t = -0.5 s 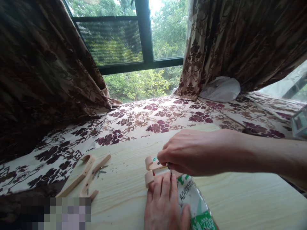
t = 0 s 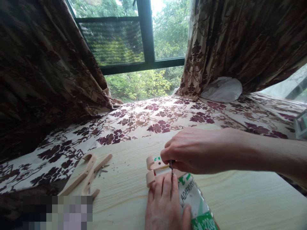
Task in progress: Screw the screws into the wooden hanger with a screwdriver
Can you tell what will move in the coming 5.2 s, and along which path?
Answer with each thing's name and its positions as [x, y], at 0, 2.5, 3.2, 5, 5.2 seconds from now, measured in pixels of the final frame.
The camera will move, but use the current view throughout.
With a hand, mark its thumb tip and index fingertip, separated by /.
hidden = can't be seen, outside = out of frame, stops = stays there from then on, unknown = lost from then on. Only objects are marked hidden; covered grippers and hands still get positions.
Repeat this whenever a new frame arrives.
small screwdriver: [171, 164] [170, 165] [171, 164] [171, 172] [171, 172]
right hand: [176, 162]/[180, 166] [177, 164]/[177, 167] [175, 162]/[175, 165] [177, 162]/[175, 170] [174, 159]/[173, 165]

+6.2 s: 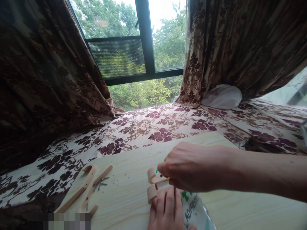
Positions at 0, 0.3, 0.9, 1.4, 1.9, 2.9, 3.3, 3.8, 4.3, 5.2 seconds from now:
small screwdriver: [174, 186] [174, 187] [174, 181] [174, 186] [172, 179] [174, 183] [174, 179] [173, 183] [173, 180] [173, 177]
left hand: [189, 215]/[177, 191] [193, 217]/[178, 192] [193, 223]/[177, 191] [187, 218]/[177, 191] [191, 219]/[177, 192] [194, 225]/[178, 191] [194, 225]/[178, 191] [194, 226]/[178, 191] [193, 217]/[181, 194] [194, 228]/[177, 192]
right hand: [179, 175]/[177, 180] [180, 178]/[181, 185] [179, 178]/[179, 184] [175, 177]/[178, 183] [178, 175]/[176, 180] [177, 172]/[178, 176] [176, 173]/[179, 178] [176, 177]/[175, 182] [179, 177]/[179, 182] [176, 175]/[176, 176]

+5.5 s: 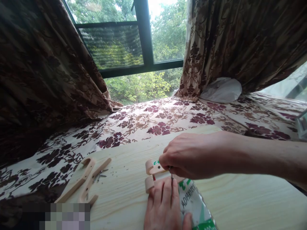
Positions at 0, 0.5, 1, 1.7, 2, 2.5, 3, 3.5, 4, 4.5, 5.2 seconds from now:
small screwdriver: [171, 169] [171, 167] [171, 177] [173, 177] [172, 174] [170, 172] [170, 171] [169, 174] [171, 173] [171, 175] [172, 181]
left hand: [190, 213]/[175, 182] [190, 213]/[175, 182] [190, 212]/[175, 182] [194, 210]/[180, 181] [194, 213]/[179, 182] [194, 204]/[177, 181] [185, 208]/[173, 182] [189, 209]/[176, 181] stops
right hand: [175, 167]/[179, 172] [176, 166]/[175, 167] [176, 172]/[179, 178] [179, 171]/[183, 180] [177, 170]/[181, 178] [177, 169]/[177, 174] [178, 165]/[177, 170] [176, 164]/[180, 171] [176, 167]/[179, 174] [175, 166]/[179, 175] [173, 166]/[176, 173]

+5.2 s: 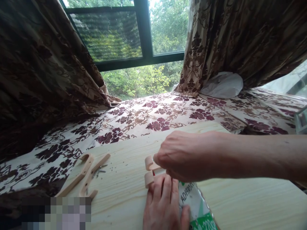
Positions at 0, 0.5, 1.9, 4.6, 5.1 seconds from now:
small screwdriver: [172, 179] [173, 177] [170, 168] [172, 169] [172, 171]
right hand: [173, 164]/[176, 171] [173, 163]/[173, 170] [169, 162]/[171, 162] [181, 170]/[182, 173] [180, 172]/[181, 180]

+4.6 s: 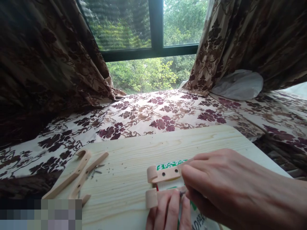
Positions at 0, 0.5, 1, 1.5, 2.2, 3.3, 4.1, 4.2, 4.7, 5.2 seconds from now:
small screwdriver: [185, 191] [186, 196] [187, 194] [185, 195] [186, 198] [184, 188] [185, 193] [184, 193] [184, 197] [185, 205]
right hand: [198, 193]/[202, 203] [197, 199]/[201, 215] [199, 198]/[203, 208] [191, 191]/[195, 200] [198, 197]/[193, 198] [193, 184]/[186, 183] [191, 190]/[195, 195] [191, 189]/[196, 195] [194, 193]/[192, 196] [193, 197]/[189, 196]

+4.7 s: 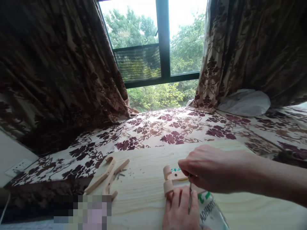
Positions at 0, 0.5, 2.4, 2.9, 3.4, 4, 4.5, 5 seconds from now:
left hand: [216, 223]/[195, 192] [212, 226]/[197, 191] outside [209, 229]/[191, 190] [210, 223]/[194, 186] stops
right hand: [196, 175]/[196, 179] [195, 175]/[194, 179] [197, 177]/[192, 178] [199, 175]/[196, 176] [196, 174]/[195, 177] [198, 171]/[196, 172] stops

